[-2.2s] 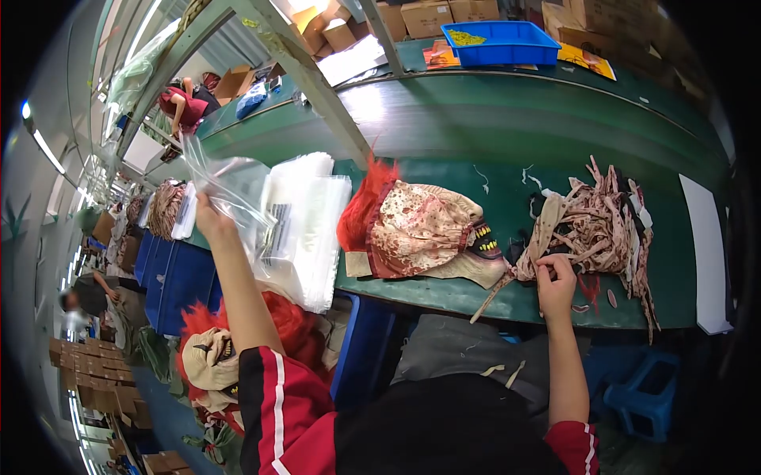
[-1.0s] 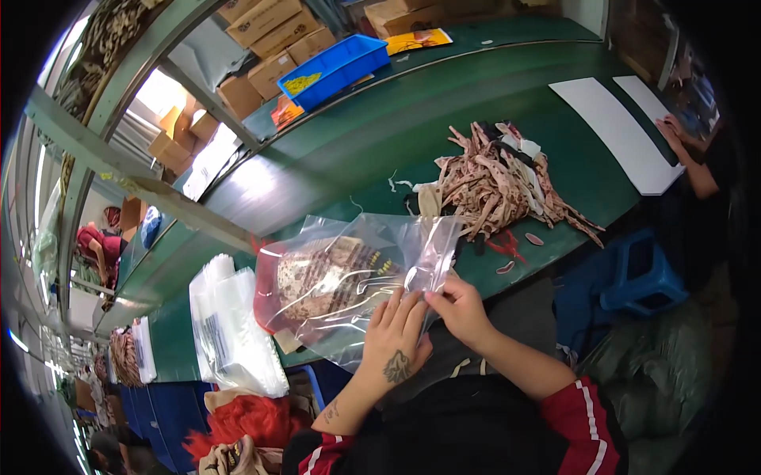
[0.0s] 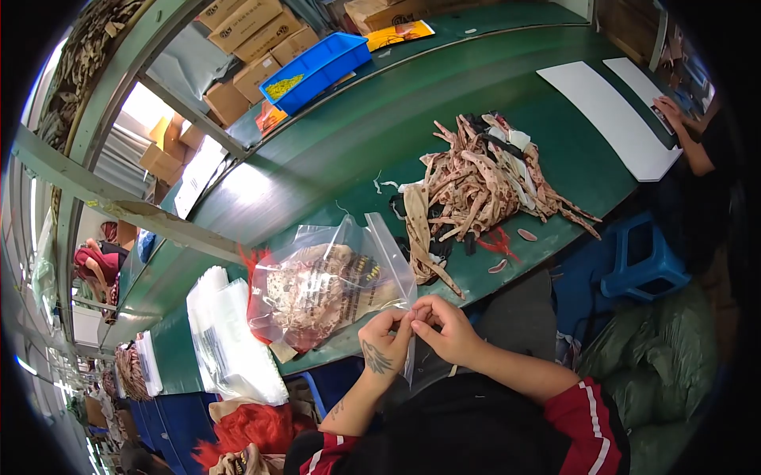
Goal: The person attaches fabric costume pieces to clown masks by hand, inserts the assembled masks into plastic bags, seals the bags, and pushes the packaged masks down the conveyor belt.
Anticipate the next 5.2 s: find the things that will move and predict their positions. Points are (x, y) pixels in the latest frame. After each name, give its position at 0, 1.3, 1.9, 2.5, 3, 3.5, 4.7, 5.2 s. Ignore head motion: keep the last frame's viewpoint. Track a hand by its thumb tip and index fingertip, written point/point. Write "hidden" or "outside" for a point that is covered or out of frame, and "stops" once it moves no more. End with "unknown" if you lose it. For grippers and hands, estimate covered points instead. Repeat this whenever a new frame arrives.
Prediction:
clear plastic zip bag: (339, 285) (343, 290) (353, 295) (375, 291) (333, 298) (337, 338) (294, 365) (180, 385)
left hand: (412, 314)/(408, 315) (373, 307)/(370, 320) (427, 325)/(417, 334) (488, 357)/(486, 355) (484, 358)/(477, 359) (490, 340)/(480, 330) (191, 360)/(191, 357) (131, 401)/(131, 392)
right hand: (413, 326)/(415, 313) (446, 307)/(458, 313) (415, 345)/(396, 320) (345, 322)/(308, 312) (290, 340)/(261, 322) (296, 367)/(277, 357) (368, 382)/(342, 363) (231, 391)/(200, 381)

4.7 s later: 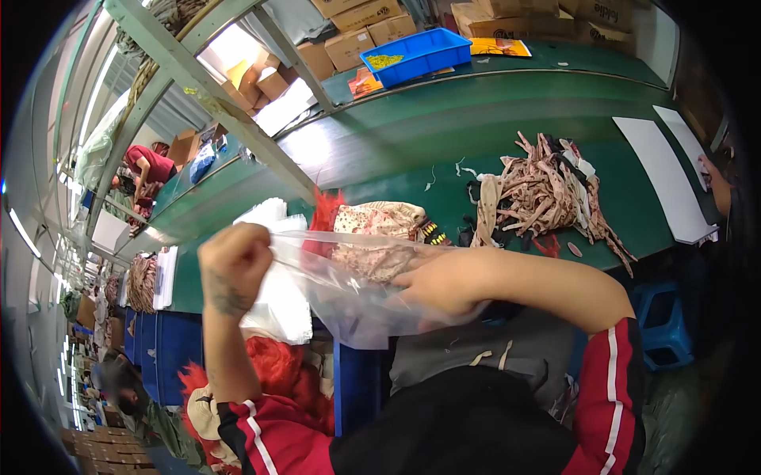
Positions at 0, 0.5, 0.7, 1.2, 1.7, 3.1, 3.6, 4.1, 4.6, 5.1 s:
clear plastic zip bag: (363, 285) (230, 275) (290, 275) (301, 274) (300, 269) (312, 259) (305, 214) (336, 171) (358, 207) (371, 229)
red-haired clown mask with bloodstained fabric: (378, 237) (378, 237) (378, 237) (378, 237) (377, 245) (356, 188) (386, 224) (384, 192) (378, 208) (357, 231)
left hand: (261, 248)/(266, 244) (178, 264)/(186, 252) (249, 281)/(260, 274) (297, 247)/(310, 235) (261, 247)/(280, 231) (268, 226)/(292, 196) (322, 203)/(342, 150) (385, 240)/(385, 214) (390, 278)/(373, 268) (462, 270)/(452, 254)
right hand: (419, 326)/(396, 305) (272, 305)/(243, 285) (338, 312)/(317, 291) (337, 295)/(333, 281) (359, 251)/(355, 203) (347, 183)/(346, 162) (354, 200)/(355, 192) (353, 165)/(348, 158) (377, 178)/(380, 172) (352, 209)/(353, 195)

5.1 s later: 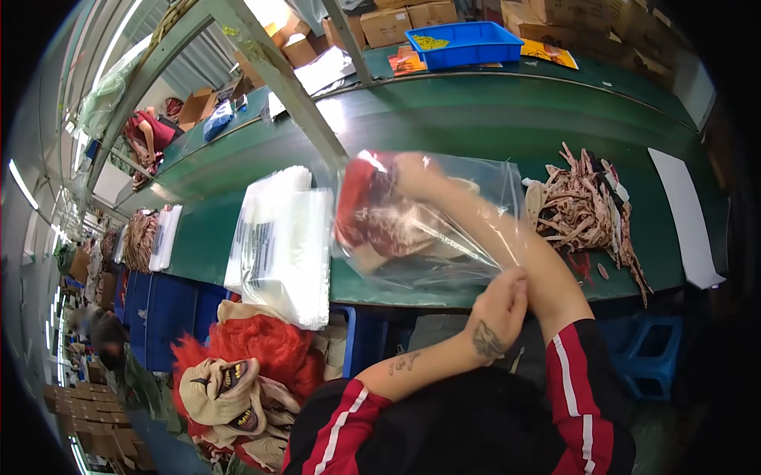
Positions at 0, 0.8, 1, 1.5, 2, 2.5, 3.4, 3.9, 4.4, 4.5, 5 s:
clear plastic zip bag: (428, 220) (440, 241) (424, 237) (426, 239) (431, 234) (436, 240) (438, 236) (430, 238) stops
red-haired clown mask with bloodstained fabric: (395, 216) (412, 245) (417, 243) (418, 243) (422, 238) (420, 240) (421, 246) (413, 249) stops
left hand: (518, 280)/(513, 262) (430, 201)/(423, 180) (429, 217)/(421, 192) (428, 213)/(422, 192) (434, 217)/(427, 194) (484, 180)/(480, 176) (481, 162)/(480, 168) (471, 153)/(474, 161) (471, 155)/(471, 165) (473, 155)/(472, 165) (473, 155)/(476, 159)
right hand: (394, 191)/(396, 177) (411, 223)/(406, 211) (442, 221)/(440, 209) (479, 291)/(477, 276) (504, 295)/(505, 293) (479, 266)/(475, 245) (509, 260)/(516, 255) (476, 171)/(486, 177) (474, 172)/(483, 179) (474, 170)/(482, 176) (474, 162)/(478, 170)

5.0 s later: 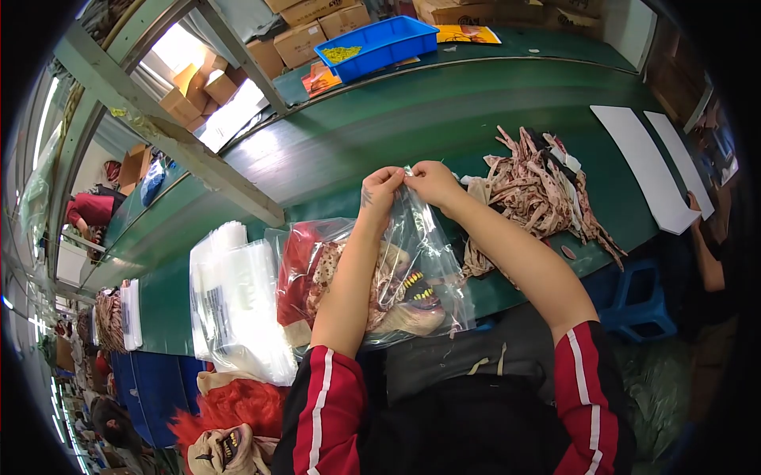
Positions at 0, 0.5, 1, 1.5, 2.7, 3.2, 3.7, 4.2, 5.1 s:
clear plastic zip bag: (375, 267) (379, 267) (385, 269) (396, 269) (417, 271) (398, 290) (383, 252) (357, 117) (357, 117)
red-haired clown mask with bloodstained fabric: (360, 283) (365, 282) (372, 283) (384, 285) (411, 285) (390, 307) (373, 263) (346, 119) (346, 119)
left hand: (400, 170)/(405, 174) (397, 169)/(401, 171) (399, 168)/(403, 174) (393, 166)/(393, 181) (367, 165)/(372, 177) (368, 167)/(358, 166) (353, 266)/(323, 233) (392, 198)/(378, 177) (383, 289)/(368, 274)
right hand: (403, 177)/(410, 184) (398, 176)/(407, 182) (407, 185)/(414, 191) (404, 195)/(412, 200) (449, 302)/(461, 312) (448, 303)/(453, 310) (436, 215)/(426, 220) (459, 169)/(456, 166) (460, 247)/(449, 231)

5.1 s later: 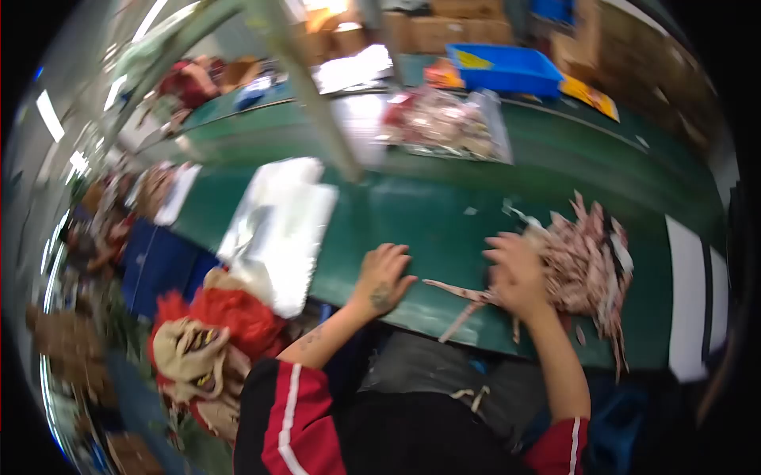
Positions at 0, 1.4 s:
left hand: (412, 278)/(407, 258) (344, 281)/(343, 267)
right hand: (493, 274)/(491, 256) (554, 276)/(550, 261)

